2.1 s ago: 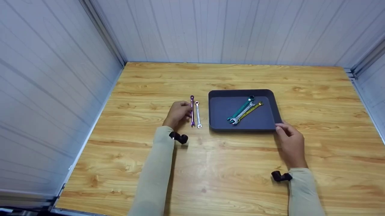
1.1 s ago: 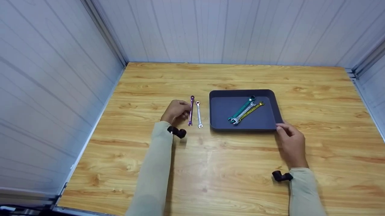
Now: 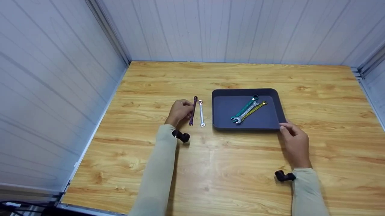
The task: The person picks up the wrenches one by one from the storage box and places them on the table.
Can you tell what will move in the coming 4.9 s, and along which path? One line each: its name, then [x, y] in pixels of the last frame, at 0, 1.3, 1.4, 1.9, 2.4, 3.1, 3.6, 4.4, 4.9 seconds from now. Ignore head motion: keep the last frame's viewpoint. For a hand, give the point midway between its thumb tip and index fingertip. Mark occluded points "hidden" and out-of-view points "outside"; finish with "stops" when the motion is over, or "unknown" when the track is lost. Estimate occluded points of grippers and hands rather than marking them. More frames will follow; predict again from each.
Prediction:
left hand: [192, 107] [190, 106] [190, 106] [190, 106] [196, 102] [212, 98] [222, 100] [236, 104] [241, 105]

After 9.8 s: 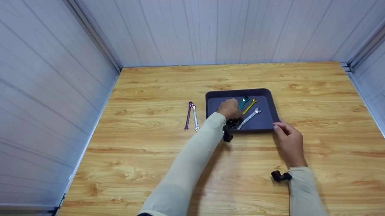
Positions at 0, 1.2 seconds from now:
left hand: [238, 115] [237, 108]

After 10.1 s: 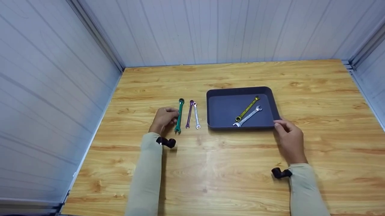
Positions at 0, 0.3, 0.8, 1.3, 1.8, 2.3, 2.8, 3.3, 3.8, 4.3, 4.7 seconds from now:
left hand: [177, 111] [178, 111] [177, 112] [175, 113] [176, 111] [180, 108] [190, 108] [200, 107] [212, 106] [219, 106] [225, 106]

